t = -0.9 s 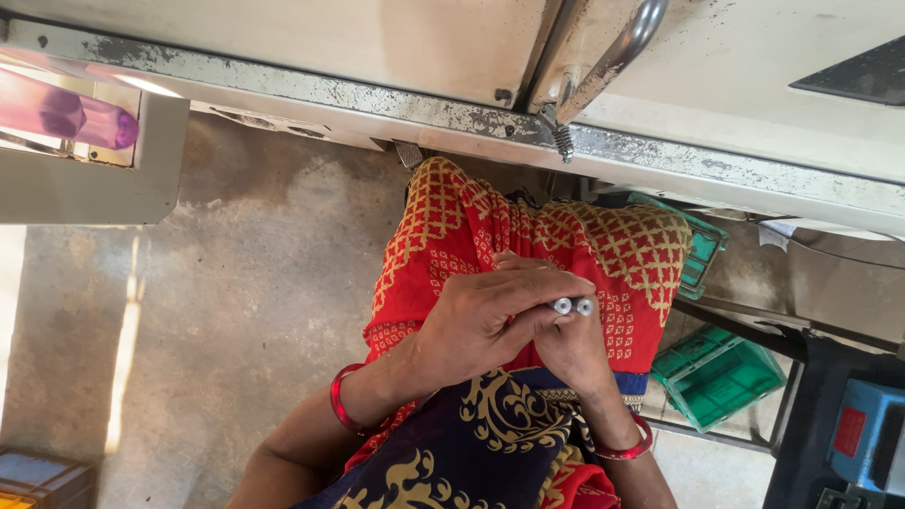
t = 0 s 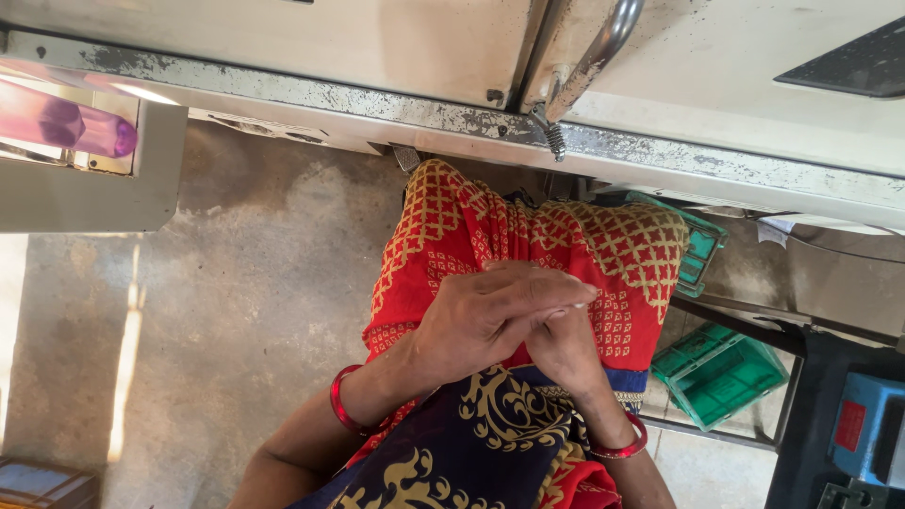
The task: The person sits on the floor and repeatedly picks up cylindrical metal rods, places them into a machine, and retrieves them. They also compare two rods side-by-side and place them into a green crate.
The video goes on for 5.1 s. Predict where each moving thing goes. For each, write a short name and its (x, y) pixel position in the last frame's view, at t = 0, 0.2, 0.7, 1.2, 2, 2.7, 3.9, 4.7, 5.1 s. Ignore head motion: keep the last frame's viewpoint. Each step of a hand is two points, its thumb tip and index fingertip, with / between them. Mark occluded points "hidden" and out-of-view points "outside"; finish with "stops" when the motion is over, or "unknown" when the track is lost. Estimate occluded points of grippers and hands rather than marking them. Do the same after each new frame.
stepped steel rod: hidden hidden (549, 273) (515, 271) (480, 254) (508, 273) (497, 281) (475, 275) (475, 278)
stepped steel rod: hidden hidden (566, 276) (540, 266) (529, 285) (568, 279) (641, 352) (538, 294) (538, 307)
left hand: (551, 314)/(579, 292) (541, 314)/(568, 298) (546, 289)/(559, 236) (504, 248)/(526, 224) (455, 211)/(501, 198) (478, 232)/(535, 215) (478, 233)/(535, 203) (480, 240)/(506, 205) (447, 227)/(521, 211)
right hand: (520, 304)/(502, 287) (527, 309)/(507, 297) (521, 312)/(520, 319) (538, 297)/(518, 275) (541, 318)/(544, 272) (585, 318)/(584, 267) (621, 365)/(635, 339) (552, 321)/(554, 282) (543, 327)/(544, 286)

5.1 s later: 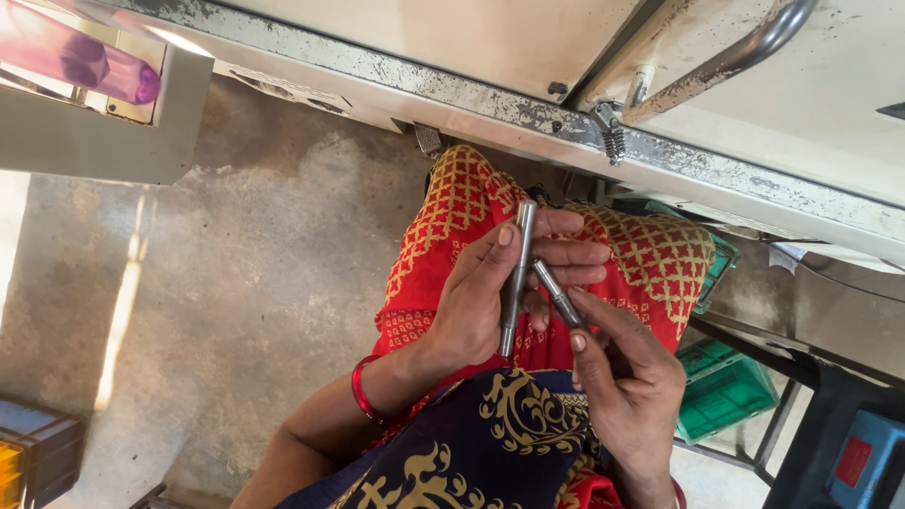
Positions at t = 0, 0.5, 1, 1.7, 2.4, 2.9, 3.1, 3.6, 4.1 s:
stepped steel rod: (518, 279) (522, 279) (517, 278) (531, 277) (534, 288) (600, 265) (582, 268) (581, 319) (581, 318)
stepped steel rod: (571, 315) (563, 316) (571, 314) (575, 305) (546, 296) (617, 274) (594, 278) (600, 319) (598, 318)
left hand: (499, 223)/(573, 216) (507, 241)/(575, 242) (490, 227)/(573, 227) (509, 225)/(581, 228) (554, 267)/(582, 247) (588, 289)/(596, 223) (582, 290)/(594, 243) (586, 332)/(625, 306) (585, 331)/(623, 307)
right hand: (574, 336)/(582, 295) (571, 336)/(579, 312) (579, 335)/(585, 309) (577, 327)/(589, 298) (561, 316)/(575, 287) (592, 286)/(571, 286) (561, 304)/(550, 307) (547, 296)/(538, 266) (544, 294)/(533, 267)

